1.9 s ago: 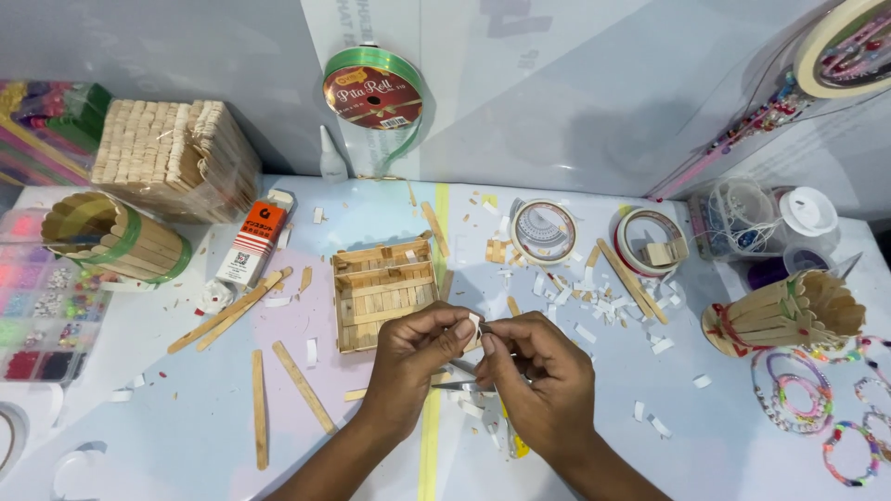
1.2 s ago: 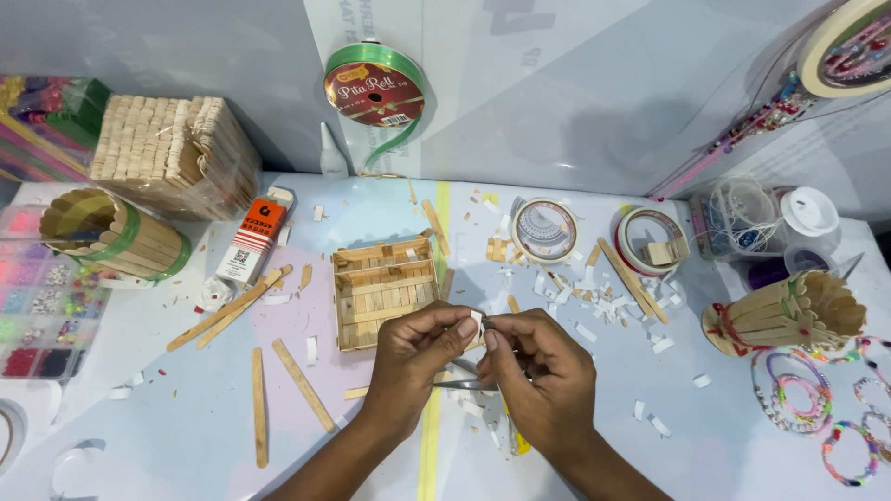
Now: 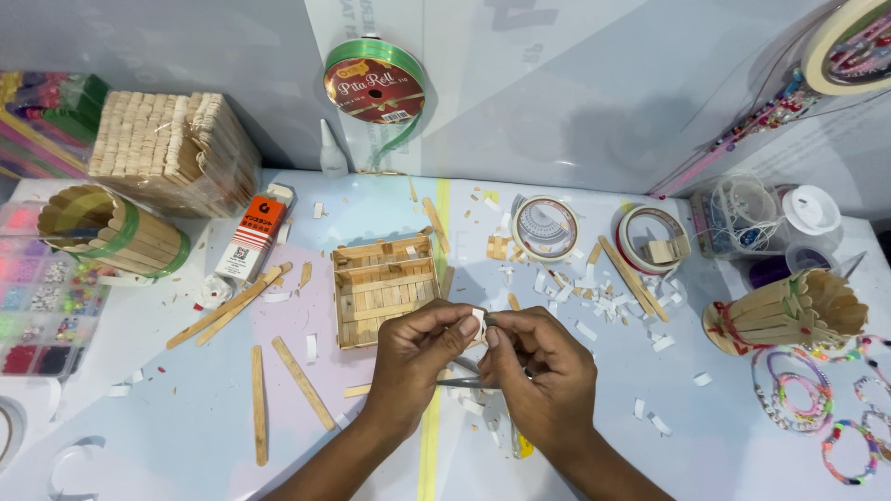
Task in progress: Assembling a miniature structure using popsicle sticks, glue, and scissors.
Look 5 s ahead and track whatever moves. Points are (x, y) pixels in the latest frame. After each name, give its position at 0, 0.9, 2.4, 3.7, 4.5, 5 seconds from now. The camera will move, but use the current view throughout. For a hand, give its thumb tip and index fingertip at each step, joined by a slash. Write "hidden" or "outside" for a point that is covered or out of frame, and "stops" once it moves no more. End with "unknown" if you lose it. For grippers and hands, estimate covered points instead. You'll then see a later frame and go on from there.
small cut popsicle stick piece: (477, 331) (477, 327) (479, 323) (480, 318) (514, 301) (491, 331)
left hand: (474, 326)/(480, 314) (476, 328)/(480, 313) (477, 327)/(482, 314) (479, 327)/(476, 297) (476, 328)/(478, 326) (483, 342)/(482, 336)
right hand: (491, 336)/(488, 324) (487, 334)/(484, 322) (487, 333)/(488, 316) (494, 329)/(489, 314) (523, 309)/(515, 299) (501, 331)/(493, 311)

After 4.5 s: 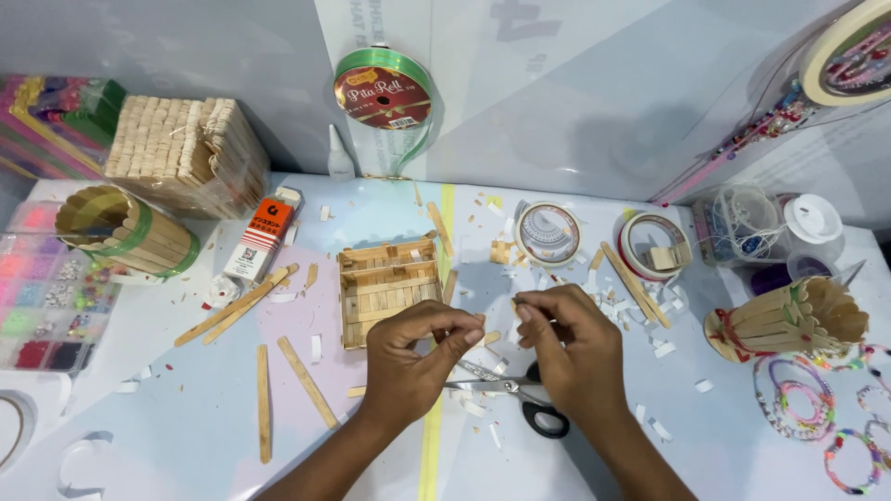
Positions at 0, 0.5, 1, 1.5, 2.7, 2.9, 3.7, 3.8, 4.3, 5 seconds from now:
small cut popsicle stick piece: (517, 305) (494, 334) (492, 364) (503, 362) (514, 310) (505, 308) (476, 296) (475, 295) (473, 293) (422, 264)
white tape backing strip: (487, 319) (490, 320) (487, 372) (492, 367) (492, 439) stops
narrow popsicle stick panel: (390, 274) (390, 274) (390, 274) (390, 274) (390, 274) (390, 274) (384, 266) (383, 265) (383, 266) (416, 268)
left hand: (479, 331)/(481, 329) (486, 345)/(485, 339) (490, 362)/(487, 361) (489, 355)/(490, 359) (477, 436)/(490, 422) (453, 378)/(462, 366) (356, 270)/(352, 264) (344, 267)/(346, 272) (337, 269)/(348, 276) (397, 270)/(408, 258)
right hand: (526, 313)/(518, 303) (504, 334)/(496, 314) (499, 358)/(496, 348) (515, 362)/(509, 355) (533, 316)/(528, 314) (523, 311)/(516, 311) (493, 302)/(489, 300) (492, 302)/(488, 300) (492, 301)/(487, 297) (448, 268)/(441, 266)

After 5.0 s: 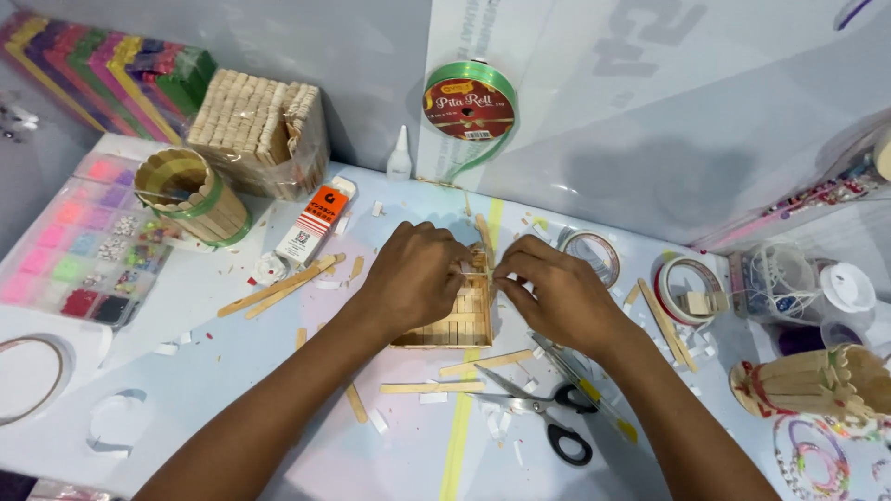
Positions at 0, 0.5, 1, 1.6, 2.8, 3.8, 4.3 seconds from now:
right hand: (506, 282)/(499, 279) (491, 276)/(490, 277) (489, 274)/(490, 280) (493, 287)/(499, 293) (494, 291)/(495, 291) (495, 280)/(495, 284) (491, 279)/(488, 278)

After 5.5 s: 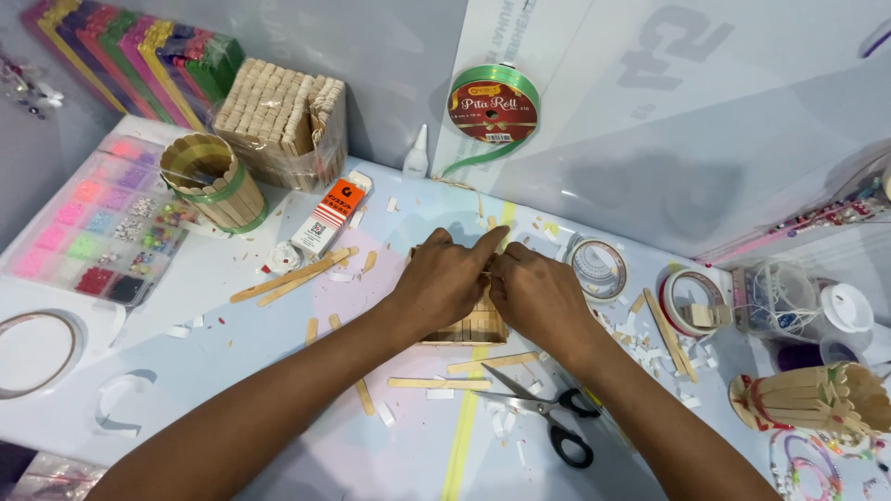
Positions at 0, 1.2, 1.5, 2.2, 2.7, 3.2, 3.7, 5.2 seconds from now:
right hand: (506, 287)/(503, 280) (514, 288)/(506, 286) (513, 289)/(507, 287) (513, 290)/(505, 285) (512, 289)/(506, 285) (516, 287)/(503, 280) (522, 281)/(504, 275) (512, 262)/(502, 265)

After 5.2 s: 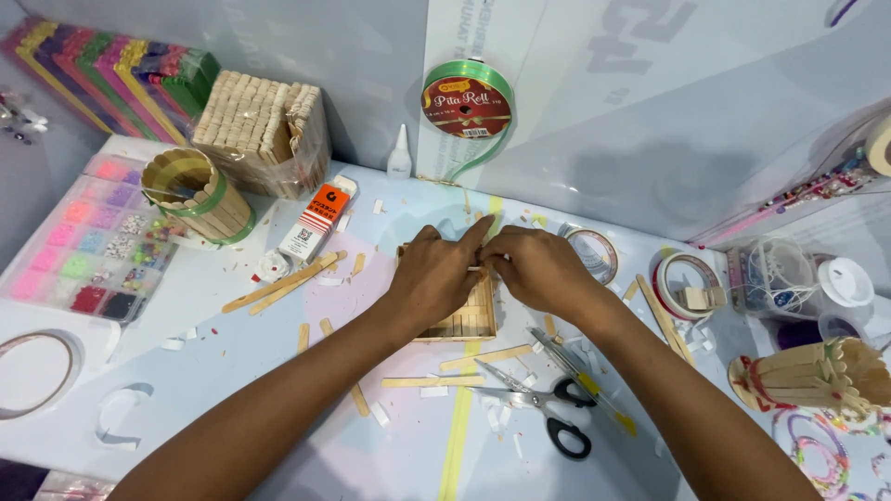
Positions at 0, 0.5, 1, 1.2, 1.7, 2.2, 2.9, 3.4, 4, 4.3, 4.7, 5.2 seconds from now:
popsicle stick box structure: (462, 308) (470, 310) (470, 311) (470, 311) (470, 311) (453, 296) (449, 297) (449, 297) (450, 296) (458, 288) stops
narrow popsicle stick panel: hidden hidden hidden hidden hidden (457, 268) (449, 265) (448, 265) (453, 254) (460, 259) (486, 280) (520, 295)
left hand: (472, 276)/(487, 221) (472, 278)/(477, 262) (472, 277)/(473, 281) (466, 277)/(471, 280) (470, 275)/(469, 283) (452, 290)/(461, 226) (433, 288)/(441, 245) (432, 286)/(442, 242) (444, 288)/(465, 184) (445, 269)/(449, 224) (466, 281)/(466, 277) (476, 291)/(474, 292)
right hand: (497, 257)/(488, 260) (513, 265)/(502, 260) (508, 275)/(497, 270) (509, 276)/(498, 271) (509, 276)/(498, 271) (486, 266)/(481, 255) (464, 265)/(464, 267) (464, 257)/(465, 262) (474, 248)/(475, 253) (510, 265)/(508, 264) (523, 284)/(522, 283) (565, 307)/(572, 293)

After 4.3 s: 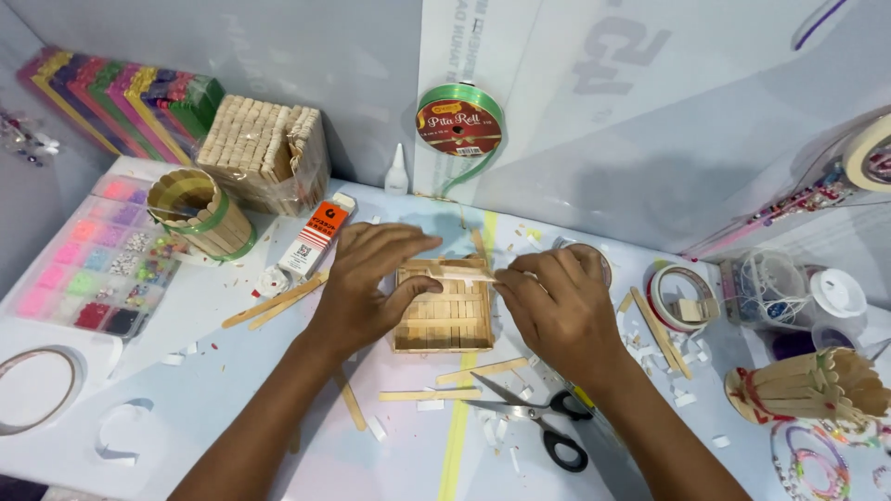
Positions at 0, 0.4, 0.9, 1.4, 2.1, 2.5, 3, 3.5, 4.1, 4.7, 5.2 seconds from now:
narrow popsicle stick panel: (452, 274) (476, 294) (510, 309) (519, 332) (515, 343) (515, 337) (508, 338) (510, 334) (498, 333) (512, 333) (513, 334)
left hand: (438, 284)/(441, 240) (457, 295)/(457, 291) (467, 305)/(465, 306) (467, 317)/(469, 319) (476, 330)/(472, 324) (478, 328)/(471, 313) (464, 313)/(462, 314) (472, 314)/(472, 311) (460, 305)/(462, 322) (478, 319)/(473, 324) (477, 320)/(473, 326)
right hand: (501, 280)/(499, 279) (513, 298)/(511, 297) (554, 319)/(560, 306) (557, 351)/(571, 335) (552, 357)/(558, 348) (551, 357)/(557, 335) (552, 355)/(549, 355) (555, 350)/(549, 354) (543, 352)/(536, 354) (563, 344)/(553, 341) (567, 342)/(562, 327)

